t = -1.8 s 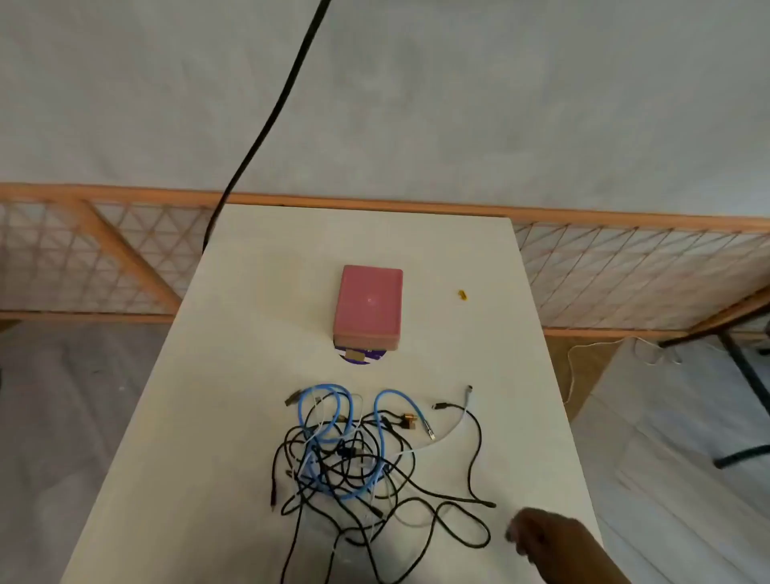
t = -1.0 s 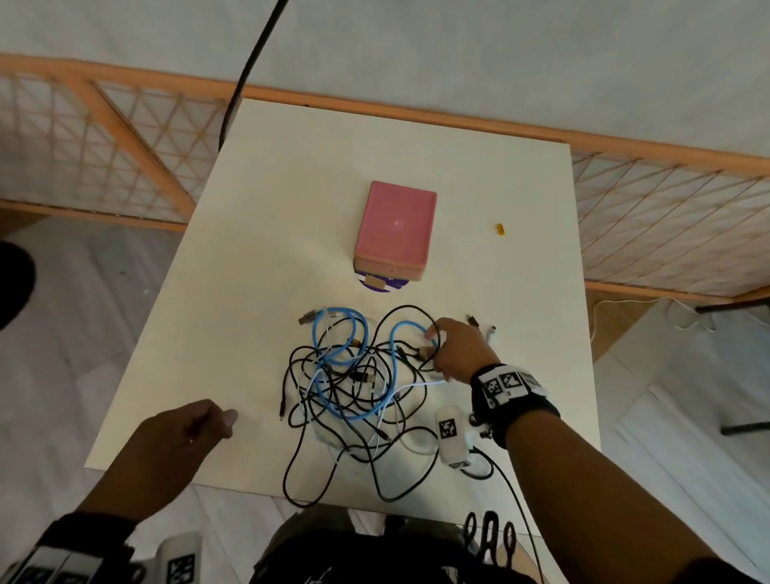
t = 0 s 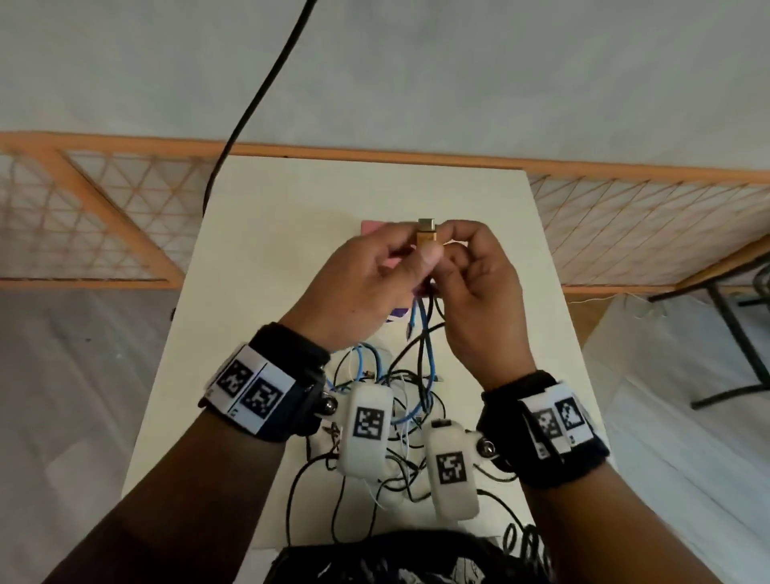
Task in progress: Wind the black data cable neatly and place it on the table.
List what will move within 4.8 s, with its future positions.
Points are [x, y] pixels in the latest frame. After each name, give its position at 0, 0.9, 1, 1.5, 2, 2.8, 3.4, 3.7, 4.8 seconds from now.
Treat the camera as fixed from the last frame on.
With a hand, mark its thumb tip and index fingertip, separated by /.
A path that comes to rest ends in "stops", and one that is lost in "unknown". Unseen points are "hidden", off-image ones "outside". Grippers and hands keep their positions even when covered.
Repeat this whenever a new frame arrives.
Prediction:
black cable with gold plugs: [423, 337] [439, 351] [434, 346] [419, 277] [422, 264] [411, 258] [391, 234] [412, 239] [381, 253]
left hand: [430, 250]/[444, 242] [451, 273]/[433, 310] [438, 262]/[415, 299] [409, 248]/[414, 281] [426, 270]/[432, 284] [427, 276]/[424, 300] [401, 246]/[390, 271] [424, 282]/[408, 305] [413, 260]/[404, 293]
right hand: [435, 250]/[435, 240] [446, 275]/[436, 295] [440, 272]/[433, 294] [417, 277]/[413, 308] [423, 292]/[419, 325] [418, 294]/[418, 328] [416, 301]/[411, 331] [421, 296]/[417, 329] [421, 290]/[417, 320]

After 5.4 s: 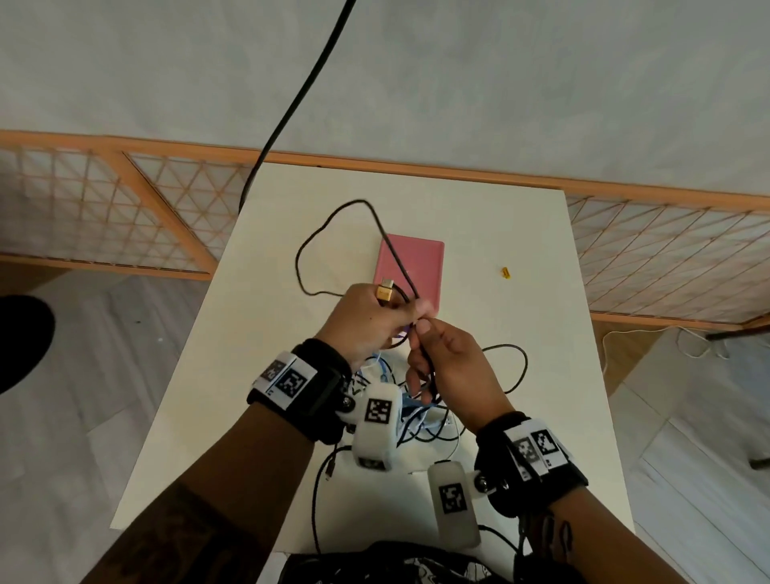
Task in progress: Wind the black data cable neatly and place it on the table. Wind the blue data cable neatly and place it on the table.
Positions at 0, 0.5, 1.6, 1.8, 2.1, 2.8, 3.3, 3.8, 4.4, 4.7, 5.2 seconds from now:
black cable with gold plugs: [367, 247] [352, 243] [329, 288] [320, 277] [314, 289] [313, 285] [305, 255] [292, 230] [289, 236] [291, 233] [284, 233]
blue data cable: [403, 403] [403, 403] [403, 403] [403, 403] [403, 403] [403, 403] [403, 403] [403, 403] [403, 403] [403, 403] [342, 364]
left hand: [431, 303]/[425, 321] [385, 257]/[392, 283] [428, 307]/[421, 335] [412, 285]/[415, 316] [419, 306]/[409, 336] [413, 305]/[406, 323] [375, 267]/[375, 295] [359, 274]/[350, 308] [299, 277]/[325, 326] [293, 265]/[325, 313] [298, 250]/[344, 283]
right hand: [419, 322]/[412, 352] [413, 328]/[406, 357] [419, 330]/[409, 357] [416, 332]/[409, 361] [419, 332]/[410, 360] [418, 333]/[410, 359] [415, 332]/[407, 357] [389, 257]/[374, 268] [365, 244]/[365, 247] [375, 243]/[372, 249] [365, 360]/[364, 357]

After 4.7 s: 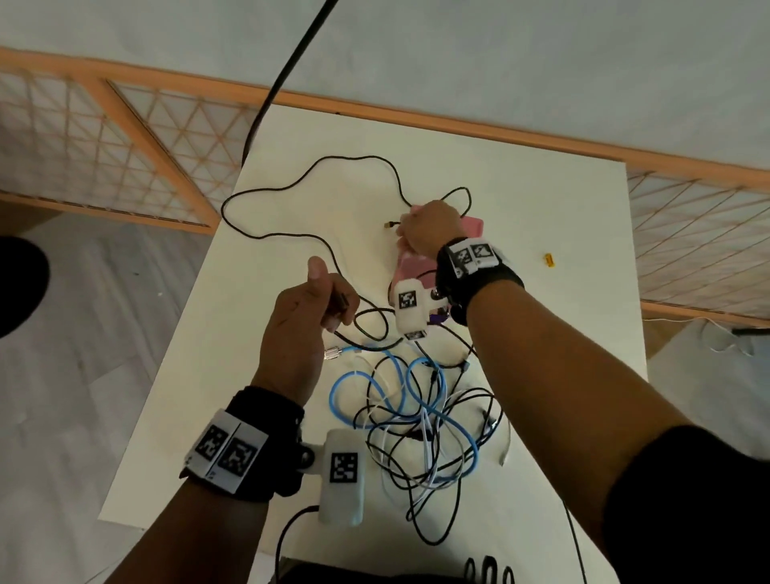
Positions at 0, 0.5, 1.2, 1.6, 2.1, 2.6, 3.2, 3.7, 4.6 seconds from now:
black cable with gold plugs: [307, 205] [301, 211] [302, 219] [310, 221] [313, 230] [308, 229] [315, 224] [316, 221] [314, 217]
blue data cable: [403, 403] [372, 382] [438, 409] [426, 387] [452, 403] [445, 357] [442, 319] [443, 322] [416, 262]
left hand: [312, 256]/[350, 319] [318, 234]/[377, 281] [377, 270]/[389, 294] [438, 285]/[453, 315] [490, 327]/[468, 354] [462, 280]/[448, 317] [461, 281]/[441, 316] [469, 290]/[443, 318] [435, 267]/[419, 296]
right hand: [405, 219]/[402, 226] [385, 355]/[383, 350] [439, 371]/[456, 387] [422, 367]/[439, 375] [507, 315]/[471, 349] [460, 327]/[442, 361] [455, 325]/[440, 357] [455, 322]/[439, 352] [449, 331]/[434, 357]

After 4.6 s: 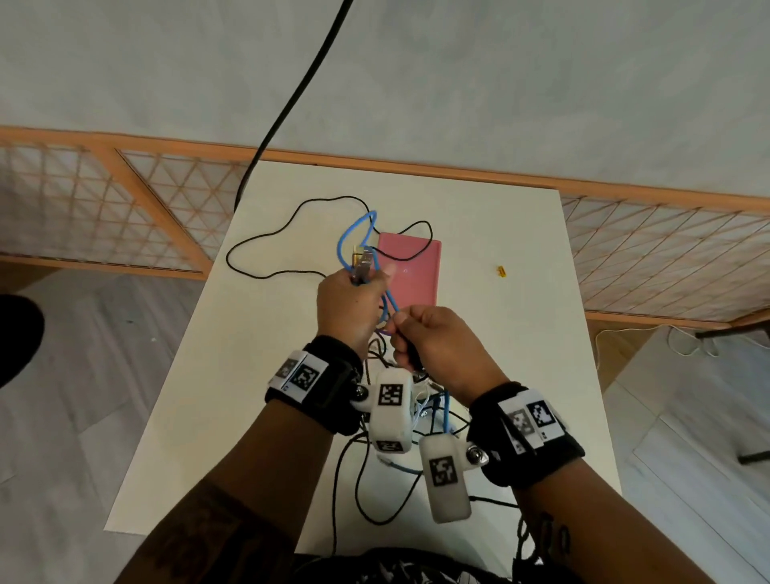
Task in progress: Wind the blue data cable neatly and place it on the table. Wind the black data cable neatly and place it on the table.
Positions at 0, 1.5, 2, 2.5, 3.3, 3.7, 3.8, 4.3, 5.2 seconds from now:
black cable with gold plugs: [294, 236] [294, 238] [294, 237] [297, 234] [288, 220] [289, 216] [289, 218] [289, 221] [304, 236]
blue data cable: [379, 271] [398, 299] [389, 303] [379, 277] [357, 251] [366, 229] [361, 236] [357, 228] [367, 244]
short black data cable: hidden hidden hidden hidden [408, 359] [408, 359] [408, 359] [408, 359] [442, 355]
left hand: [391, 270]/[379, 292] [394, 282]/[387, 309] [395, 283]/[383, 300] [392, 295]/[388, 330] [381, 285]/[388, 305] [381, 280]/[374, 314] [373, 285]/[369, 317] [388, 297]/[368, 318] [423, 296]/[410, 315]
right hand: [403, 316]/[391, 335] [406, 328]/[395, 348] [407, 323]/[394, 345] [410, 301]/[395, 310] [400, 249]/[397, 261] [404, 195]/[388, 192] [395, 208]/[390, 203] [439, 283]/[436, 293] [451, 311]/[453, 318]

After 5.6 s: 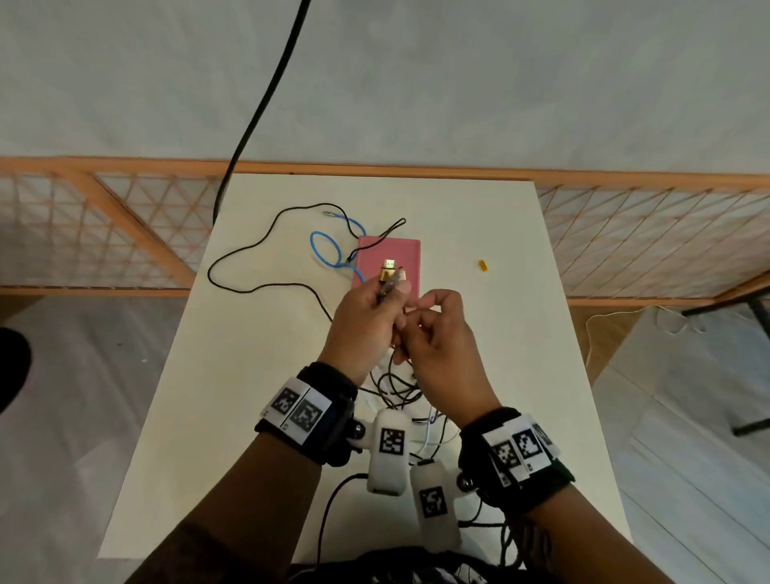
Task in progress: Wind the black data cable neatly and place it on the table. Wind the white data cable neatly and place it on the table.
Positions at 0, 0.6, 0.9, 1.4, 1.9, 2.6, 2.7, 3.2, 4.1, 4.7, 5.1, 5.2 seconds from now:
black cable with gold plugs: [274, 247] [267, 247] [266, 247] [265, 249] [265, 250] [260, 249] [257, 247] [260, 239] [266, 246] [268, 249] stops
blue data cable: [337, 250] [326, 260] [324, 257] [325, 259] [327, 262] [323, 261] [318, 258] [317, 250] [326, 257] [328, 261] stops
short black data cable: [403, 361] [403, 361] [404, 330] [399, 313] [395, 300] [358, 259] [351, 256] [356, 250] [364, 249] [374, 254] stops
white data cable: [419, 409] [419, 409] [419, 409] [419, 409] [419, 409] [419, 409] [419, 409] [419, 409] [419, 423] [393, 378] [381, 395] [392, 405]
left hand: [403, 278]/[404, 306] [421, 309]/[423, 323] [375, 260]/[367, 295] [389, 280]/[373, 311] [386, 297]/[387, 316] [339, 275]/[358, 325] [337, 268]/[345, 322] [366, 289]/[342, 312] [374, 277]/[359, 314] [382, 271]/[375, 302] [391, 268]/[390, 312] [390, 269]/[389, 314]
right hand: [408, 319]/[419, 312] [434, 303]/[426, 321] [407, 306]/[401, 336] [403, 321]/[394, 350] [399, 315]/[388, 341] [388, 248]/[373, 249] [375, 244]/[364, 243] [370, 231]/[366, 220] [445, 389]/[444, 389] [424, 280]/[427, 275] [398, 302]/[411, 295] [395, 304]/[407, 303]

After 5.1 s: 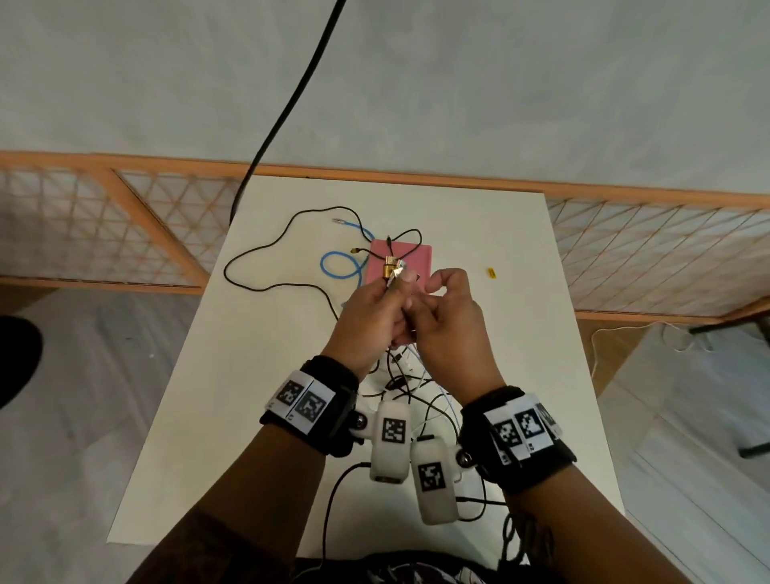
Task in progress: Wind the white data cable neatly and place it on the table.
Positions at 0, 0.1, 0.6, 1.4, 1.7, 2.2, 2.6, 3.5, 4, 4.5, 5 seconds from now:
blue data cable: [345, 261] [345, 261] [354, 261] [340, 259] [338, 256] [350, 246] [338, 260] stops
short black data cable: [391, 253] [392, 253] [389, 285] [389, 262] [392, 261] [386, 273] [391, 262] [393, 272] [392, 271] [398, 285] [395, 290]
white data cable: [415, 367] [422, 379] [406, 362] [391, 306] [383, 288] [360, 279] [371, 273] [368, 269] [390, 281] [364, 263] [367, 260]
left hand: [408, 268]/[406, 309] [406, 269]/[404, 313] [340, 244]/[343, 274] [398, 269]/[390, 302] [387, 264]/[375, 292] [368, 262]/[361, 281] [387, 269]/[372, 296] [402, 287]/[385, 316] [406, 297]/[396, 320] [381, 268]/[374, 289] [384, 296]/[361, 317]
right hand: [412, 301]/[426, 294] [410, 303]/[421, 302] [411, 326]/[414, 359] [403, 301]/[397, 332] [401, 308]/[389, 334] [392, 307]/[384, 334] [398, 303]/[388, 328] [402, 310]/[391, 334] [405, 318]/[394, 342] [402, 315]/[392, 339] [436, 287]/[423, 309]

